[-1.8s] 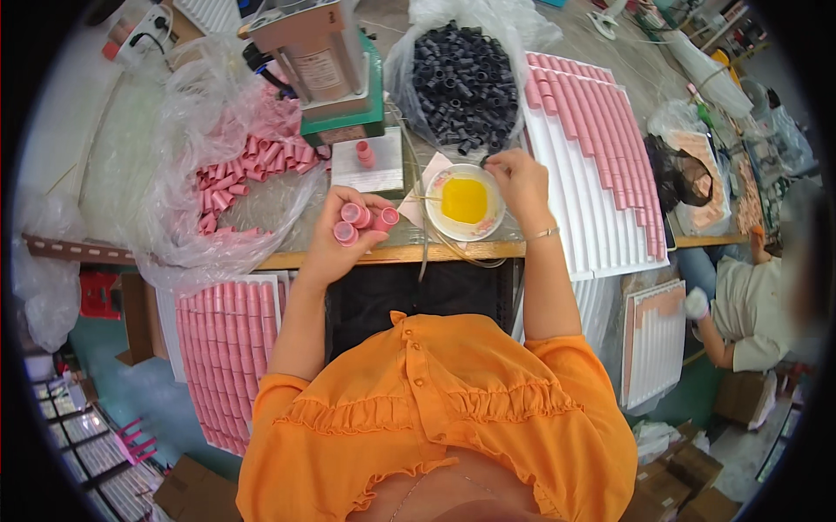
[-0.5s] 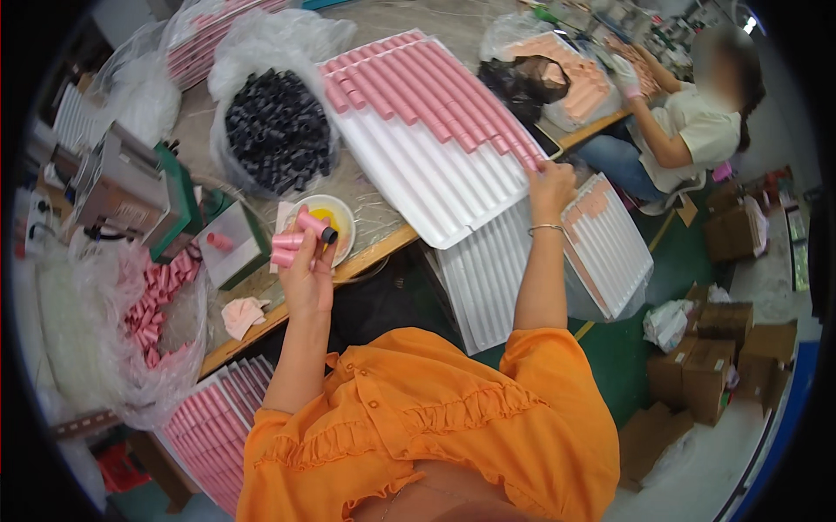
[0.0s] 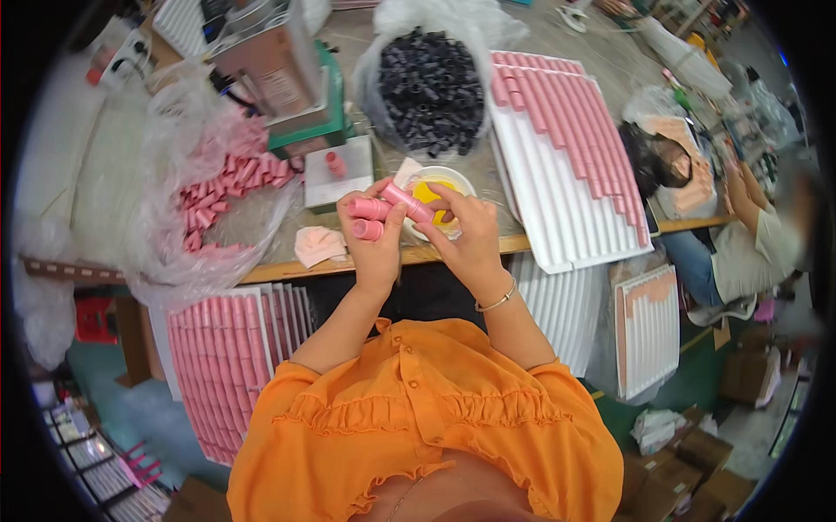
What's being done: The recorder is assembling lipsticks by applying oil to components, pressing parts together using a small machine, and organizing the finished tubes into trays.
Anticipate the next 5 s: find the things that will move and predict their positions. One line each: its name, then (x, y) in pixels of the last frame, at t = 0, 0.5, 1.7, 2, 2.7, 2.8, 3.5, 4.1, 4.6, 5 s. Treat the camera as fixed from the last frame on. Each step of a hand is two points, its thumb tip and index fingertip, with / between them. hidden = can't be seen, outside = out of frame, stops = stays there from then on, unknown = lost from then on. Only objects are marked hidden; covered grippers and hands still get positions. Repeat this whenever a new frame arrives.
pink lipstick tubes bunch: (368, 218) (321, 175) (270, 386) (253, 446) hidden hidden hidden hidden hidden hidden
pink lipstick tube: (402, 201) (351, 164) (339, 162) stops
black plastic insert: hidden hidden hidden hidden hidden hidden (476, 185) (468, 192) (457, 205) (450, 202)
left hand: (399, 203)/(369, 195) (337, 174)/(317, 156) (277, 390)/(266, 379) (254, 443)/(242, 441) (222, 423)/(211, 423) (212, 373)/(204, 369) (245, 124)/(231, 126) (273, 122)/(262, 116) (258, 163)/(255, 154) (244, 178)/(238, 166)
right hand: (423, 228)/(435, 193) (350, 179)/(359, 158) (380, 190)/(386, 198) (443, 127)/(445, 116) (455, 134)/(460, 126) (454, 140)/(459, 133) (484, 183)/(477, 174) (473, 195)/(477, 192) (462, 213)/(464, 207) (459, 212)/(460, 205)

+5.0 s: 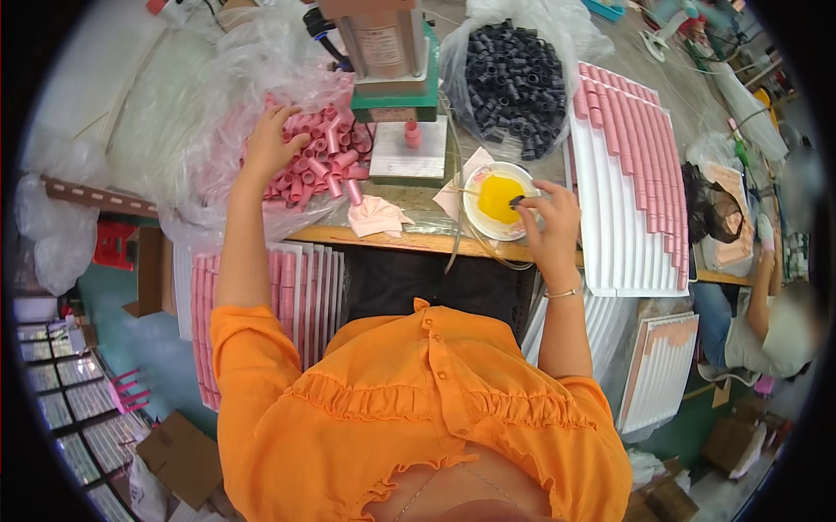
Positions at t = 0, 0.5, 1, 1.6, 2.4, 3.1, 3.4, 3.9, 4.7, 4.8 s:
pink lipstick tube: (413, 133) (413, 133) (413, 133) (413, 133) (413, 133) (405, 209) (448, 207) (322, 190) (385, 222) (404, 220)
pink lipstick tube: (354, 192) (381, 193) (482, 204) (480, 196) (446, 196) (409, 135) stops
pink lipstick tube: hidden hidden hidden hidden hidden hidden hidden hidden (415, 204) (440, 206)
black plastic insert: (517, 202) (513, 217) (509, 215) (496, 204) hidden hidden hidden hidden hidden hidden
black plastic insert: hidden hidden hidden hidden hidden hidden hidden (533, 167) (519, 197) (511, 202)
pink lipstick base: hidden hidden hidden (679, 279) (465, 202) hidden hidden hidden hidden hidden
left hand: (307, 130)/(303, 117) (382, 206)/(383, 187) (471, 201)/(489, 199) (474, 195)/(490, 194) (433, 196)/(419, 170) (395, 205)/(398, 180) (451, 220)/(433, 185) (344, 190)/(319, 190) (421, 222)/(408, 183) (441, 219)/(436, 183)
right hand: (524, 214)/(527, 208) (520, 222)/(520, 218) (518, 229)/(524, 224) (675, 273)/(686, 281) (459, 209)/(462, 183) (424, 192)/(434, 170) (450, 206)/(456, 197) (539, 173)/(527, 162) (526, 203)/(529, 198) (518, 213)/(518, 207)

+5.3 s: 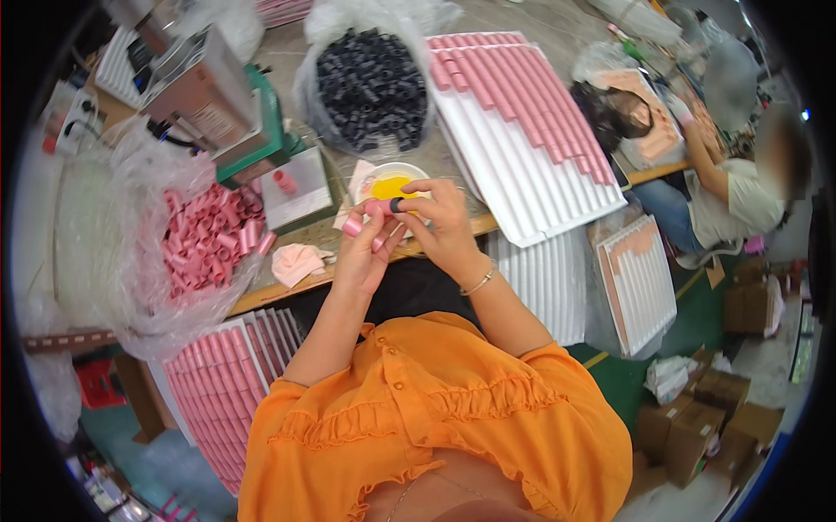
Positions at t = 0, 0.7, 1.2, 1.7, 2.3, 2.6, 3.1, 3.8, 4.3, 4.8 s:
pink lipstick tube: (358, 231) (346, 225) (304, 246) (253, 212) (311, 255) (322, 260) hidden hidden (284, 266) (326, 260)
pink lipstick tube: (285, 181) (285, 181) (285, 181) (262, 196) (344, 234) (325, 244) hidden hidden (288, 251) (337, 246)
pink lipstick tube: (379, 207) (373, 206) (340, 222) (297, 181) (284, 183) stops
pink lipstick tube: hidden hidden hidden hidden hidden hidden hidden hidden (299, 243) (348, 236)
black plastic insert: hidden hidden hidden hidden hidden hidden (413, 136) (438, 185) (398, 202) (390, 209)
pink lipstick base: hidden (603, 177) (358, 226) hidden hidden hidden hidden hidden hidden hidden
left hand: (373, 210)/(375, 201) (367, 207)/(362, 198) (337, 228)/(321, 209) (278, 198)/(262, 188) (348, 252)/(324, 216) (339, 250)/(316, 227) (256, 239)/(241, 233) (258, 244)/(258, 233) (305, 249)/(291, 242) (352, 251)/(338, 239)
right hand: (402, 218)/(403, 209) (595, 176)/(606, 180) (359, 235)/(349, 210) (303, 191)/(302, 171) (339, 241)/(337, 224) (328, 235)/(349, 229) (415, 145)/(417, 130) (426, 185)/(438, 180) (399, 209)/(407, 201) (398, 210)/(397, 208)

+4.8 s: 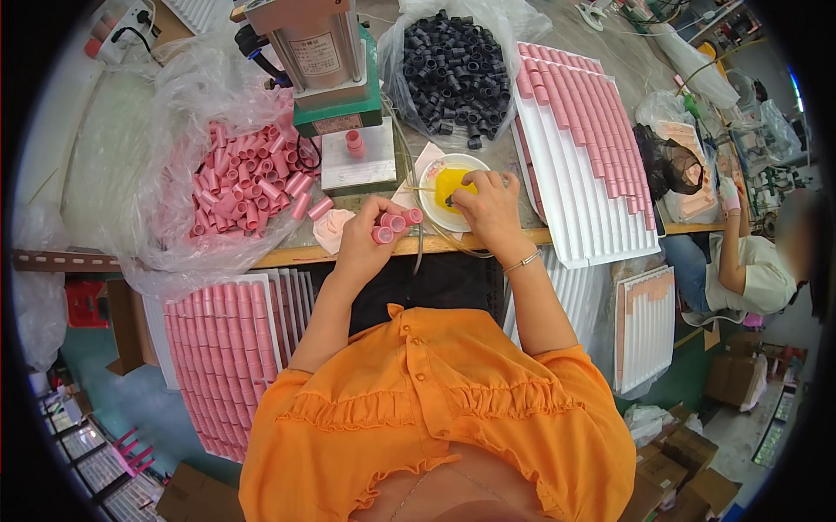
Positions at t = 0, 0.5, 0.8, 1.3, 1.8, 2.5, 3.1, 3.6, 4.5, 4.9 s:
pink lipstick tube: (383, 235) (420, 235) (433, 231) (431, 224) (387, 243) (322, 188) (318, 381) (273, 462) hidden hidden
pink lipstick tube: (393, 223) (437, 226) (450, 222) (446, 214) (398, 230) (330, 179) (312, 373) (266, 461) hidden hidden
pink lipstick tube: (355, 144) (355, 144) (355, 144) (355, 144) (355, 144) (339, 167) (307, 363) (261, 458) hidden hidden
pink lipstick tube: (411, 217) (453, 221) (472, 220) (469, 209) (418, 223) (355, 141) stops
black plastic insert: (452, 200) (468, 216) (475, 213) (475, 204) hidden hidden hidden hidden hidden hidden
black plastic insert: hidden hidden hidden hidden hidden hidden hidden hidden (466, 100) (483, 135)
pink lipstick base: hidden hidden hidden (649, 213) (427, 222) hidden hidden hidden hidden hidden
left hand: (406, 232)/(396, 216) (441, 230)/(435, 217) (456, 232)/(451, 216) (448, 216)/(445, 205) (394, 237)/(396, 219) (350, 187)/(331, 174) (312, 378)/(304, 357) (272, 458)/(259, 457) (228, 451)/(217, 449) (249, 247)/(235, 233)
right hand: (460, 203)/(459, 200) (479, 225)/(484, 219) (589, 212)/(601, 207) (640, 214)/(645, 218) (425, 227)/(418, 209) (372, 173)/(383, 141) (342, 325)/(343, 308) (445, 91)/(446, 81) (460, 110)/(464, 99) (478, 121)/(488, 114)

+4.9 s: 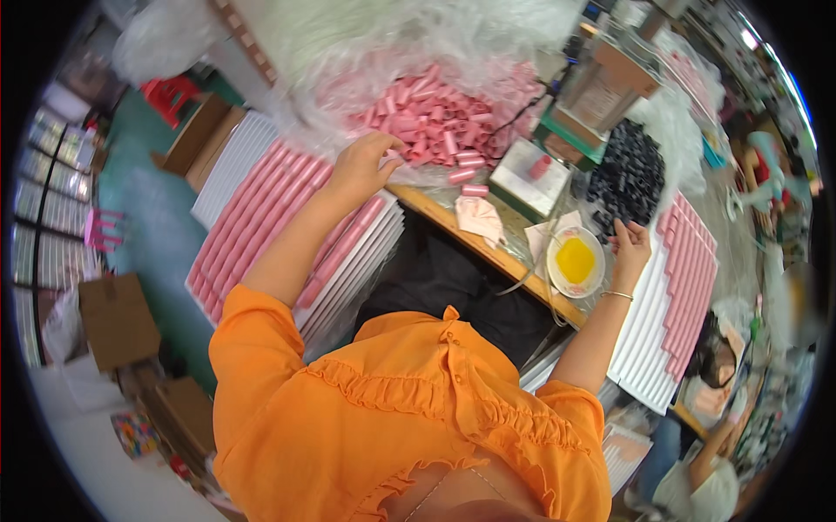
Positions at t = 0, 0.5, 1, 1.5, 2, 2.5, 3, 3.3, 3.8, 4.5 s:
pink lipstick tube: (539, 167) (539, 167) (539, 167) (539, 167) (539, 167) (539, 167) (539, 167) (539, 167) (525, 164) (535, 241)
pink lipstick tube: hidden (488, 177) (543, 253) (554, 260) (549, 255) (574, 279) (572, 260) (547, 247) (548, 177) (540, 168)
black plastic insert: (614, 235) (574, 259) (545, 269) (560, 274) (574, 265) (574, 275) (574, 268) (550, 258) hidden hidden
pink lipstick base: hidden hidden hidden hidden hidden hidden (654, 337) (560, 266) hidden hidden
left hand: (400, 166)/(398, 146) (478, 187)/(479, 171) (534, 264)/(536, 249) (545, 271)/(546, 255) (537, 263)/(545, 247) (557, 281)/(568, 268) (556, 264)/(564, 249) (533, 254)/(541, 239) (524, 168)/(523, 150) (531, 252)/(535, 220)
right hand: (618, 222)/(627, 223) (574, 269)/(584, 260) (544, 284)/(556, 277) (564, 280)/(569, 280) (572, 277)/(577, 273) (652, 341)/(660, 346) (647, 339)/(653, 342) (555, 275)/(567, 268) (535, 186)/(546, 176) (545, 242)/(551, 242)

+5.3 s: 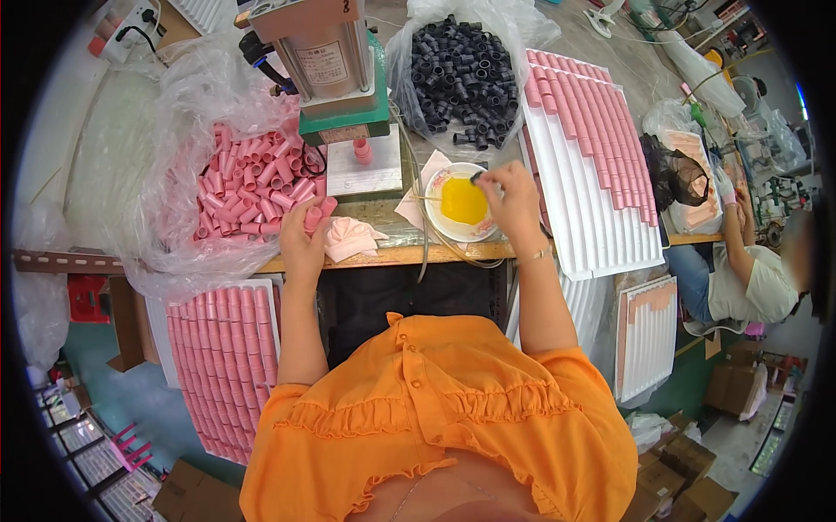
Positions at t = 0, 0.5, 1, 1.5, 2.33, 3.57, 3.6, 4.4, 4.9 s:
pink lipstick tube: (312, 219) (403, 232) (447, 216) (441, 211) (376, 215) (394, 218) (395, 219) (295, 209) (309, 232)
pink lipstick tube: (362, 151) (362, 151) (362, 151) (362, 151) (362, 151) (420, 209) (421, 210) (304, 198) (322, 221)
pink lipstick tube: (327, 206) (432, 222) (471, 214) (464, 207) (410, 206) (363, 152) stops
black plastic insert: (478, 179) (462, 211) (495, 217) (480, 208) (432, 210) hidden hidden hidden hidden
black plastic insert: hidden hidden hidden hidden hidden hidden hidden (499, 149) (477, 183)
pink lipstick base: hidden hidden hidden (615, 199) (447, 215) hidden hidden hidden hidden
left hand: (325, 220)/(318, 205) (424, 231)/(420, 204) (458, 210)/(469, 209) (457, 208)/(463, 200) (406, 210)/(392, 197) (416, 227)/(398, 215) (418, 225)/(400, 215) (308, 206)/(298, 195) (341, 217)/(331, 205)
right hand: (480, 184)/(487, 182) (474, 218)/(480, 209) (496, 229)/(502, 224) (613, 201)/(626, 205) (444, 229)/(447, 193) (409, 218)/(418, 204) (410, 217)/(420, 205) (493, 150)/(507, 158) (485, 190)/(488, 188)

